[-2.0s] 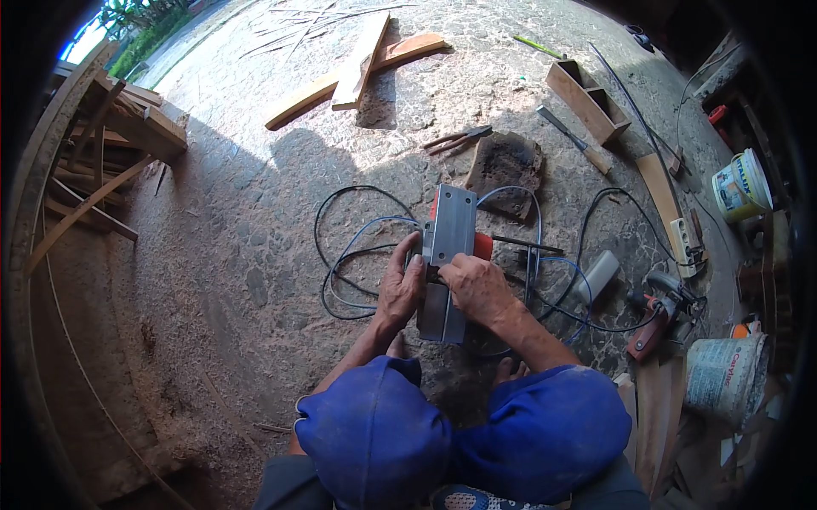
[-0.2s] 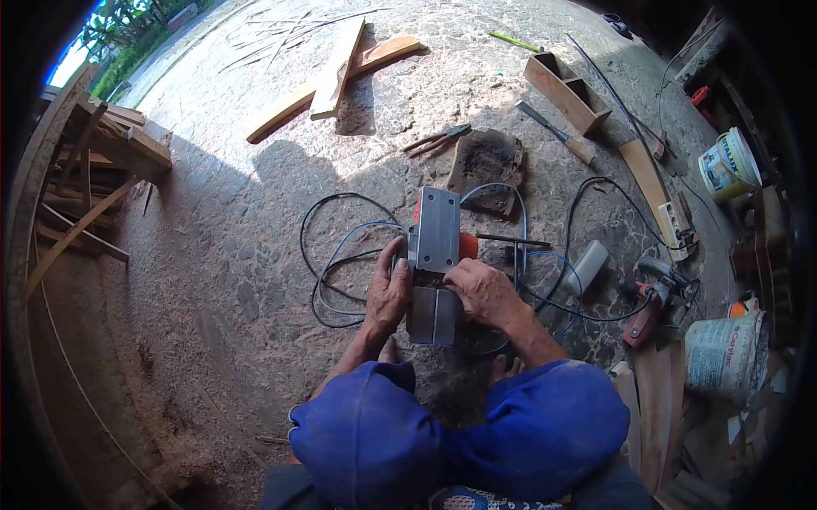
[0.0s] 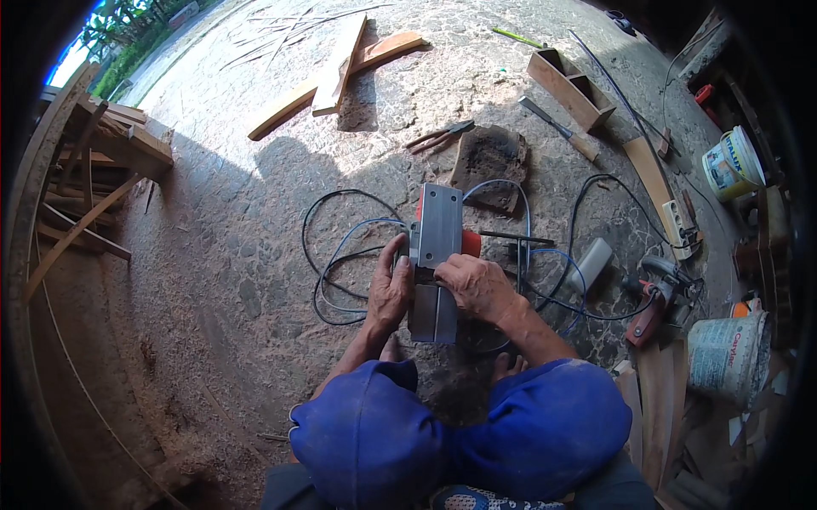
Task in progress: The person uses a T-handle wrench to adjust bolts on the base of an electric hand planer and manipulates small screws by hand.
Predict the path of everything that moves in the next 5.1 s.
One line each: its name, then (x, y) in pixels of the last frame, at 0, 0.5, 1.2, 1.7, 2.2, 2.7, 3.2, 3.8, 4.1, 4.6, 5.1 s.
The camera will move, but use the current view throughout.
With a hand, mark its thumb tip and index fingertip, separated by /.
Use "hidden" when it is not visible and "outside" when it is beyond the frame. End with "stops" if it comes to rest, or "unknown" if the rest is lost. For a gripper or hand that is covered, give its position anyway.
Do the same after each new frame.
electric hand planer with silver base and orange body: (437, 263) (436, 263) (437, 263) (436, 263) (437, 263) (432, 263) (443, 264) (454, 265) stops
translucent white glasses case: (590, 265) (590, 265) (590, 265) (590, 265) (590, 265) (590, 265) (590, 265) (582, 238) (586, 231) (588, 228) (579, 246)
left hand: (404, 260)/(401, 237) (403, 261)/(402, 240) (404, 259)/(402, 238) (402, 259)/(401, 238) (402, 259)/(402, 238) (396, 259)/(395, 237) (414, 268)/(397, 232) (424, 270)/(399, 223) (556, 236)/(543, 213) (569, 222)/(575, 219) (564, 241)/(570, 242)
right hand: (442, 282)/(443, 276) (436, 282)/(444, 277) (443, 281)/(443, 276) (437, 281)/(443, 275) (458, 276)/(458, 269) (456, 283)/(454, 278) (534, 248)/(534, 238) (575, 249)/(598, 246) (584, 249)/(592, 230) (599, 245)/(592, 233) (594, 239)/(590, 227)

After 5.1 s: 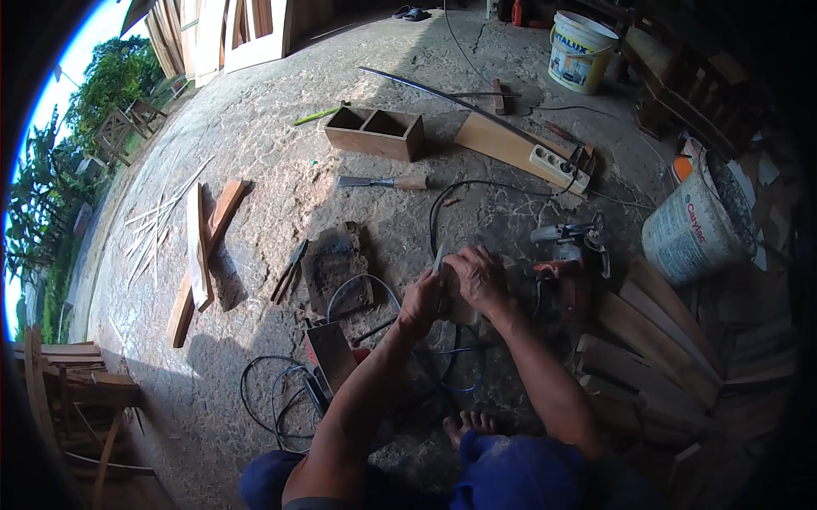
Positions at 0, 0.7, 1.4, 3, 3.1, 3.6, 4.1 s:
electric hand planer with silver base and orange body: (341, 374) (341, 374) (341, 374) (341, 374) (341, 374) (358, 376) (293, 364)
wire-frame eyeglasses: (433, 261) (448, 260) outside hidden hidden hidden hidden
left hand: (442, 285)/(450, 279) (436, 274)/(443, 258) outside unknown
right hand: (460, 269)/(449, 261) (475, 254)/(478, 257) outside unknown

